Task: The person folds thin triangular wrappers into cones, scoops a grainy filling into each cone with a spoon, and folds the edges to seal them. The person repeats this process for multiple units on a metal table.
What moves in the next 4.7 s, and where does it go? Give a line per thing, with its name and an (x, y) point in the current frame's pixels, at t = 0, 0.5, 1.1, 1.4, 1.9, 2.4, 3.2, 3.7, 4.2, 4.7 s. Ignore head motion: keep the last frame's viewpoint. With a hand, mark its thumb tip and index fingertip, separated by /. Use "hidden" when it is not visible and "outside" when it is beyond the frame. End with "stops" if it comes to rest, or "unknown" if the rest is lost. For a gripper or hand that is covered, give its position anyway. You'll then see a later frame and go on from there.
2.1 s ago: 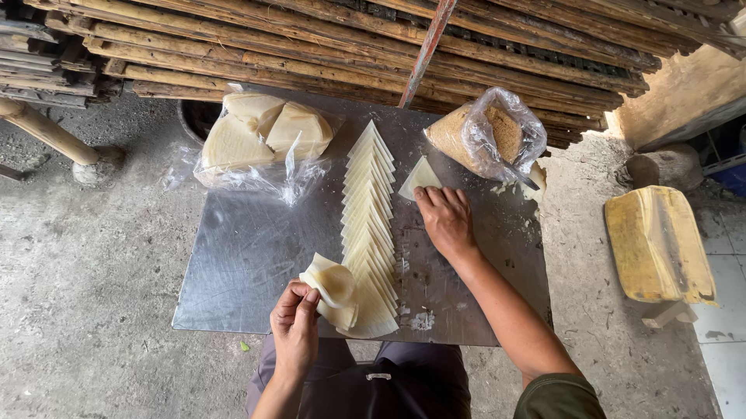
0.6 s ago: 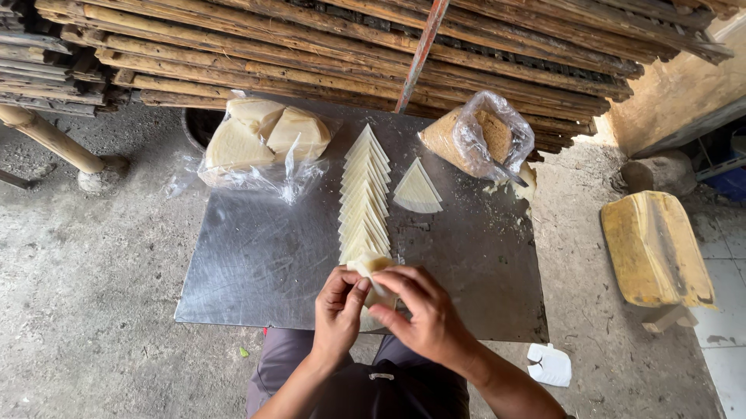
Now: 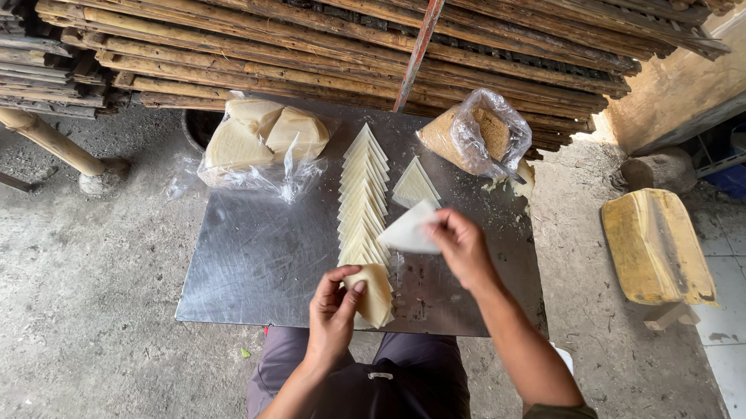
small stack of triangular wrappers: (372, 293) (355, 290) (355, 292) (355, 290) (378, 270) (373, 280) (365, 298) (360, 296) (363, 296) (366, 294)
thin triangular wrapper: (411, 229) (414, 186) (415, 188) (414, 190) (414, 200) (414, 200) (414, 200) hidden hidden hidden
thin triangular wrapper: hidden hidden hidden hidden hidden hidden (438, 187) (415, 194) stops
left hand: (361, 288)/(360, 271) (341, 285)/(331, 266) (342, 286)/(333, 267) (338, 283)/(334, 266) (370, 281)/(355, 249) (380, 289)/(354, 254) (359, 290)/(349, 274) stops
right hand: (429, 227)/(427, 230) (423, 203)/(418, 194) (416, 210)/(413, 200) (411, 214)/(411, 199) (379, 299)/(387, 270) (387, 296)/(391, 278) (448, 193)/(446, 192) (419, 211)/(415, 202) (416, 216)/(410, 207) (407, 218)/(407, 206)

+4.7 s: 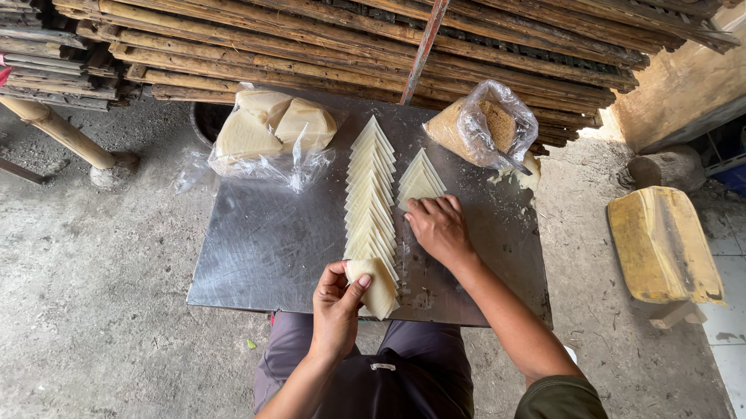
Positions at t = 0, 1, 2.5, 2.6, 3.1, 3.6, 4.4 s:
small stack of triangular wrappers: (372, 285) (379, 262) (385, 268) (386, 268) (379, 282) stops
thin triangular wrapper: hidden hidden (406, 274) (406, 275) (455, 184) (423, 199) (424, 201)
left hand: (364, 278)/(358, 267) (382, 273)/(377, 258) (387, 277)/(384, 267) (389, 279)/(385, 270) (372, 277)/(372, 270) stops
right hand: (413, 213)/(412, 201) (391, 281)/(392, 263) (400, 277)/(402, 263) (398, 280)/(401, 266) (454, 190)/(453, 187) (420, 212)/(421, 206) (419, 217)/(418, 210)

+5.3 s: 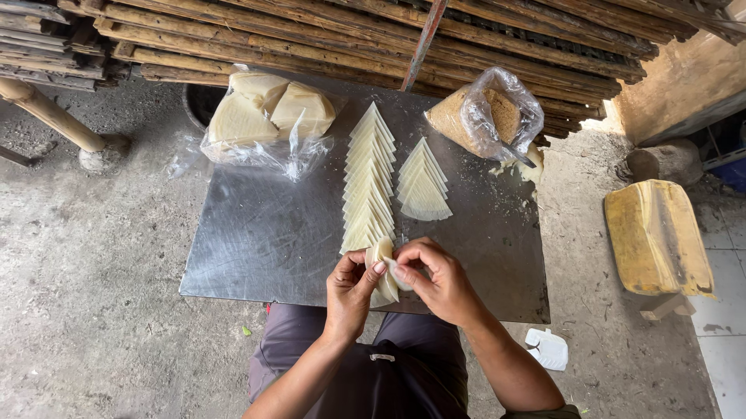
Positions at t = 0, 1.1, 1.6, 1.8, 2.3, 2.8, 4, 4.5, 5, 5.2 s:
small stack of triangular wrappers: (381, 267) (369, 271) (372, 271) (372, 269) (388, 264) (384, 282) (298, 278) (295, 268) (291, 254) (313, 232)
thin triangular wrapper: (397, 274) (421, 198) (421, 199) (422, 198) (425, 205) stops
thin triangular wrapper: hidden hidden hidden hidden hidden (400, 273) (318, 203) (315, 199) hidden hidden
left hand: (379, 265)/(378, 258) (364, 267)/(362, 263) (366, 268)/(364, 265) (367, 267)/(365, 264) (382, 269)/(377, 268) (381, 274)/(378, 272) (293, 271)/(293, 271) (285, 266)/(289, 263) (276, 260)/(297, 246) (304, 247)/(311, 225)
right hand: (397, 267)/(400, 262) (425, 214)/(421, 206) (425, 221)/(418, 210) (423, 222)/(417, 210) (389, 298)/(395, 266) (401, 273)/(399, 266) (324, 219)/(315, 210) (320, 208)/(315, 203) (308, 266)/(311, 238) (330, 237)/(330, 226)

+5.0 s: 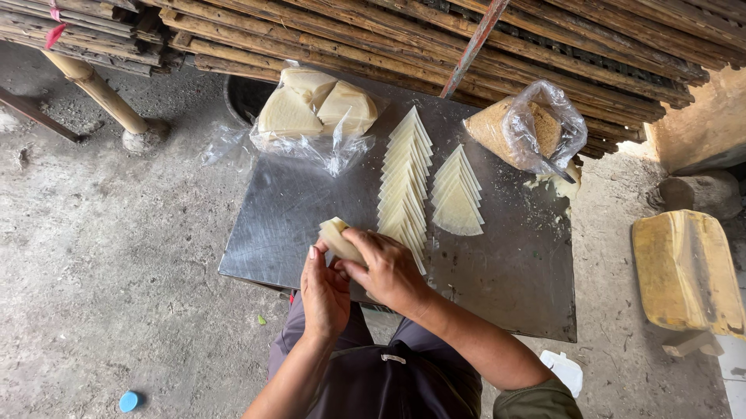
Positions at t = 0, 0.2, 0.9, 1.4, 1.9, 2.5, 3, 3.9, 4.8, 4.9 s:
small stack of triangular wrappers: (342, 241) (361, 223) (416, 180) (427, 164) hidden hidden (344, 159) stops
clear plastic bag of wrappers: (312, 118) (312, 118) (321, 118) (322, 119) (325, 118) (322, 126) (323, 125) (315, 130) (307, 141) (307, 141)
left hand: (309, 251)/(330, 240) (339, 241)/(346, 221) (328, 148)/(336, 140) (335, 178)/(343, 172) (332, 159)/(338, 156) (336, 201)/(336, 191) (336, 179)/(333, 155) (347, 208)/(348, 187) (386, 254)/(376, 226) (383, 253)/(373, 225)
right hand: (342, 260)/(347, 232) (363, 235)/(364, 224) (423, 180)/(428, 171) (428, 162)/(433, 153) (331, 172)/(334, 178) (362, 180)/(361, 163) (364, 185)/(375, 172) (421, 194)/(413, 186) (570, 215)/(569, 180) (567, 209)/(572, 179)

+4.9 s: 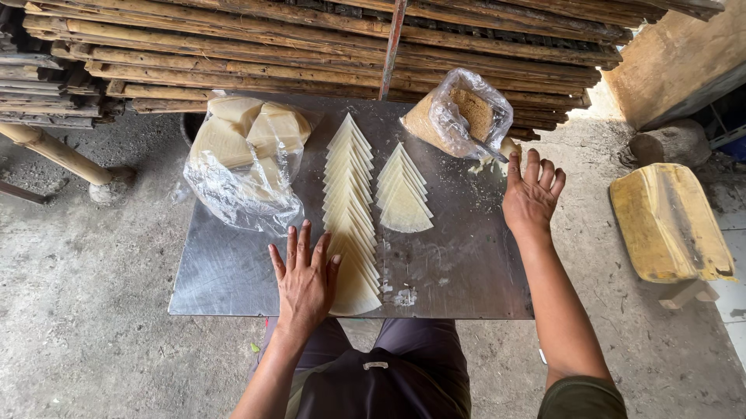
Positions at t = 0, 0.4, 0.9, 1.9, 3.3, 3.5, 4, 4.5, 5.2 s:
lump of pale paste: (509, 152) (506, 153) (503, 159) (493, 172) (493, 170) (497, 175) stops
right hand: (520, 184)/(518, 153) (512, 177)/(505, 152) (512, 195)/(501, 165) (491, 195)/(496, 180) (487, 187)/(498, 182) (496, 191)/(499, 180) (519, 210)/(507, 185) (538, 216)/(514, 190) (525, 223)/(506, 202)

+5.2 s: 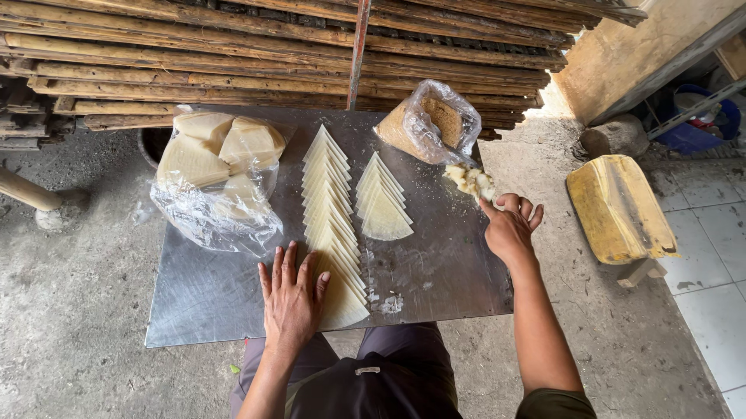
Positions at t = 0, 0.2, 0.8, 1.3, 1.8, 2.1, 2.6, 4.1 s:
right hand: (501, 225)/(482, 205) (505, 216)/(487, 197) (504, 207)/(483, 188) (504, 215)/(481, 204) (511, 215)/(495, 199) (506, 222)/(490, 199) (504, 227)/(480, 209) (362, 278)/(341, 267)

